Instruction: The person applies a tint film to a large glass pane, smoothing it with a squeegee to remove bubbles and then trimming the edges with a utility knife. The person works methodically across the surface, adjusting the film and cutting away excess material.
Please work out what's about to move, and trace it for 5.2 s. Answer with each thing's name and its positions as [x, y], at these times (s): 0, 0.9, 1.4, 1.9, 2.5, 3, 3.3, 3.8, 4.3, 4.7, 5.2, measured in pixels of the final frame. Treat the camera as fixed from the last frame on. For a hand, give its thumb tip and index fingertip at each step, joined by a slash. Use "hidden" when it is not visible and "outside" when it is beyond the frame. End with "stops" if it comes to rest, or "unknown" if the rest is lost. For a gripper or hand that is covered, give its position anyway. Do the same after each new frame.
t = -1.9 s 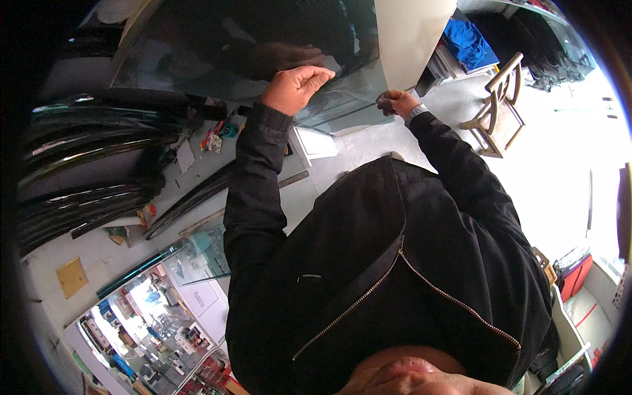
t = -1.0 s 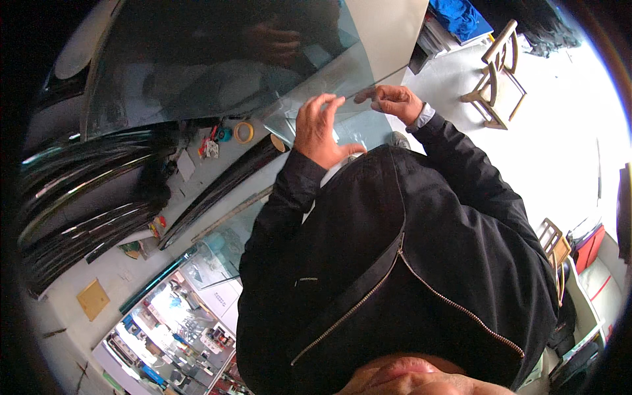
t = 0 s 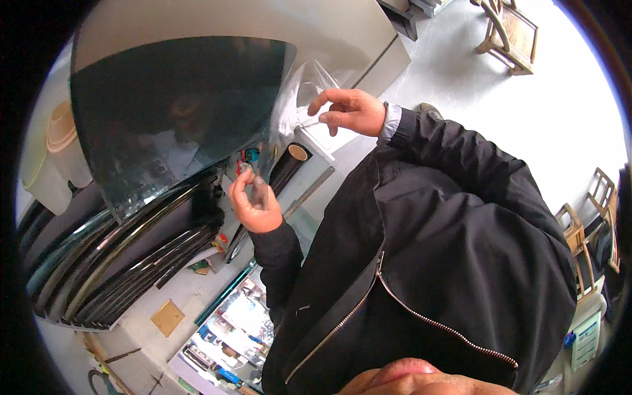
dark tint film sheet: [188, 114] [172, 118] [173, 115] [175, 117] [178, 115] [181, 112] [182, 112] [188, 110] [204, 120] [205, 127] [208, 112]
clear plastic backing liner: [301, 94] [286, 120] [273, 121] [274, 123] [277, 121] [281, 120] [284, 117] [288, 116] [310, 121] [325, 120] [345, 105]
left hand: [259, 181]/[249, 171] [242, 185]/[231, 177] [241, 185]/[229, 176] [243, 185]/[232, 177] [245, 185]/[233, 178] [247, 185]/[235, 177] [246, 185]/[237, 177] [250, 182]/[239, 174] [306, 183]/[310, 156] [310, 184]/[294, 149] [249, 98]/[257, 75]
right hand: [323, 120]/[313, 116] [303, 143]/[304, 136] [284, 88]/[289, 102] [288, 85]/[287, 93] [286, 84]/[288, 92] [298, 96]/[293, 97] [295, 87]/[289, 88] [299, 95]/[294, 94] [331, 118]/[325, 110] [347, 110]/[343, 106] [372, 97]/[373, 98]

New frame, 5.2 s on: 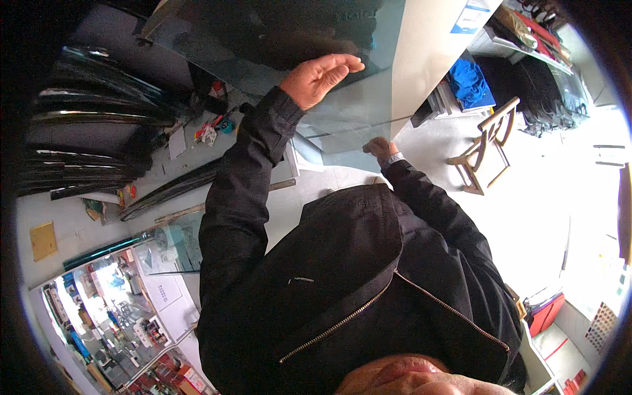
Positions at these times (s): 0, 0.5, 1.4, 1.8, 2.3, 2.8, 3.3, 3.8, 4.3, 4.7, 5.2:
dark tint film sheet: [301, 49] [308, 56] [304, 49] [315, 56] [310, 55] [314, 54] [325, 52] [321, 54] [295, 42] [289, 52] [295, 33]
clear plastic backing liner: [341, 138] [353, 145] [350, 154] [356, 158] [353, 156] [354, 158] [354, 154] [350, 154] [350, 152] [346, 161] [346, 155]
left hand: [348, 72]/[358, 64] [351, 90]/[359, 91] [343, 71]/[353, 67] [350, 90]/[356, 89] [336, 85]/[342, 83] [324, 94]/[330, 92] [317, 102]/[322, 100] [293, 103]/[300, 100] [348, 63]/[361, 55] [369, 96]/[375, 93] [405, 39]/[417, 32]
right hand: [367, 145]/[365, 147] [379, 154]/[377, 155] [375, 158]/[374, 161] [379, 161]/[378, 164] [380, 164]/[380, 167] [380, 163]/[380, 166] [378, 164]/[379, 165] [379, 163]/[378, 166] [377, 161]/[378, 164] [379, 162]/[379, 165] [373, 159]/[374, 163]

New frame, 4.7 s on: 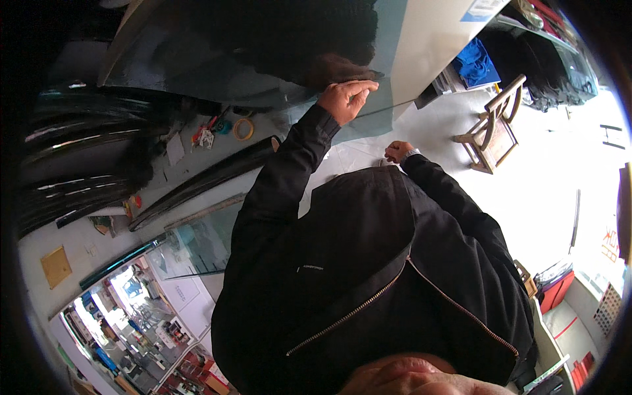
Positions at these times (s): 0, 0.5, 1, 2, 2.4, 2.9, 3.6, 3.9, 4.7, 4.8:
dark tint film sheet: [276, 49] [277, 38] [272, 50] [311, 53] [312, 59] [327, 54] [307, 77] [305, 60] [278, 60] [277, 58]
left hand: [370, 90]/[376, 86] [411, 34]/[424, 25] [403, 81]/[407, 77] [355, 94]/[358, 89] [299, 85]/[309, 79] [294, 104]/[301, 101] [295, 72]/[313, 58] [346, 94]/[354, 87] [379, 70]/[392, 60] [386, 83]/[396, 74]

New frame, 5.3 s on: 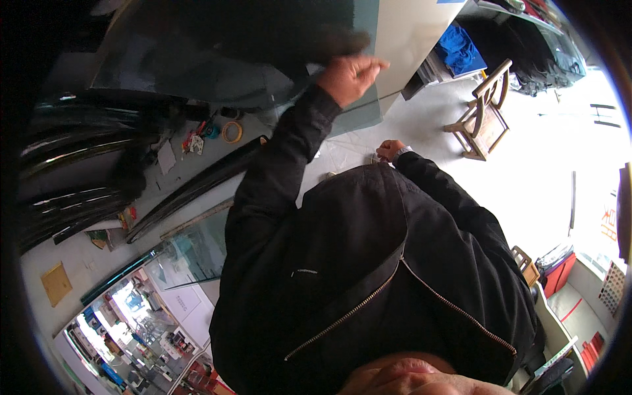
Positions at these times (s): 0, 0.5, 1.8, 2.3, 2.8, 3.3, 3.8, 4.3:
dark tint film sheet: [257, 49] [252, 46] [285, 55] [285, 55] [309, 46] [289, 53] [277, 61] [266, 53]
left hand: [376, 70]/[385, 64] [384, 69]/[390, 64] [336, 91]/[337, 86] [277, 97]/[283, 92] [289, 106]/[293, 102] [311, 84]/[321, 78] [288, 81]/[297, 71] [353, 73]/[362, 61]

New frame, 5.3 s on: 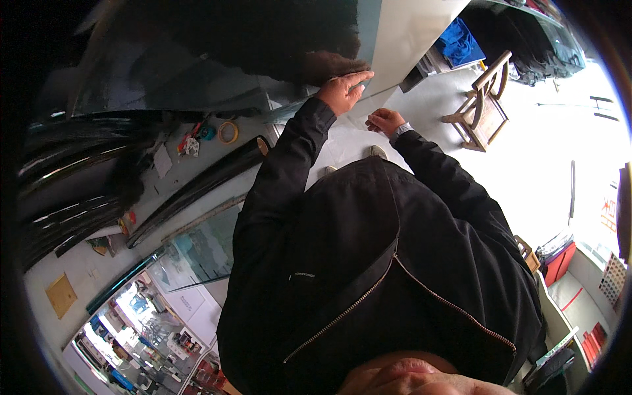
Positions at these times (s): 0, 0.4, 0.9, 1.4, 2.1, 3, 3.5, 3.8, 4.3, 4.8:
dark tint film sheet: [247, 51] [241, 50] [238, 51] [263, 45] [313, 8] [291, 35] [305, 21] [275, 26] [253, 43] [230, 52]
clear plastic backing liner: [346, 133] [346, 135] [350, 138] [350, 137] [377, 119] [355, 135] [351, 132] [349, 128] stops
left hand: [363, 87]/[372, 73] [363, 85]/[369, 75] [361, 87]/[369, 74] [357, 81]/[362, 73] [332, 94]/[336, 90] [234, 102]/[244, 95] [264, 108]/[267, 102] [261, 97]/[268, 82] [179, 72]/[204, 59] [94, 83]/[101, 71]
right hand: [369, 115]/[369, 120] [369, 128]/[369, 133] [372, 141]/[373, 145] [375, 144]/[379, 147] [386, 142]/[390, 142] [378, 148]/[383, 147] [377, 146]/[382, 145] [374, 146]/[379, 145] [372, 143]/[376, 142] [372, 141]/[376, 139]

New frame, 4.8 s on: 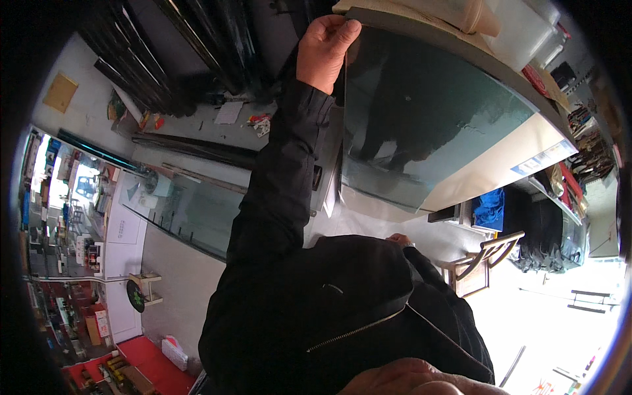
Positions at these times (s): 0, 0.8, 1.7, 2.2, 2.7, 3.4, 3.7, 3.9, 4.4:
dark tint film sheet: [420, 114] [429, 119] [412, 115] [408, 107] [406, 102] [394, 104] [386, 103] [382, 103] [374, 113]
clear plastic backing liner: [373, 217] [371, 216] [369, 218] [369, 223] [368, 223] [363, 228] [360, 230] [359, 235] [363, 238]
left hand: [355, 28]/[348, 23] [346, 29]/[335, 20] [451, 135]/[478, 121] [438, 180]/[455, 173] [441, 174]/[450, 170] [421, 178]/[425, 174] [414, 184]/[419, 181] [409, 186]/[415, 183] [403, 192]/[406, 190]
right hand: [383, 239]/[386, 240] [381, 242]/[384, 243] [383, 238]/[383, 242] [380, 242]/[382, 246] [381, 240]/[382, 243] [383, 247]/[383, 249] [383, 248]/[382, 252] [382, 250]/[382, 254] [382, 253]/[383, 257]

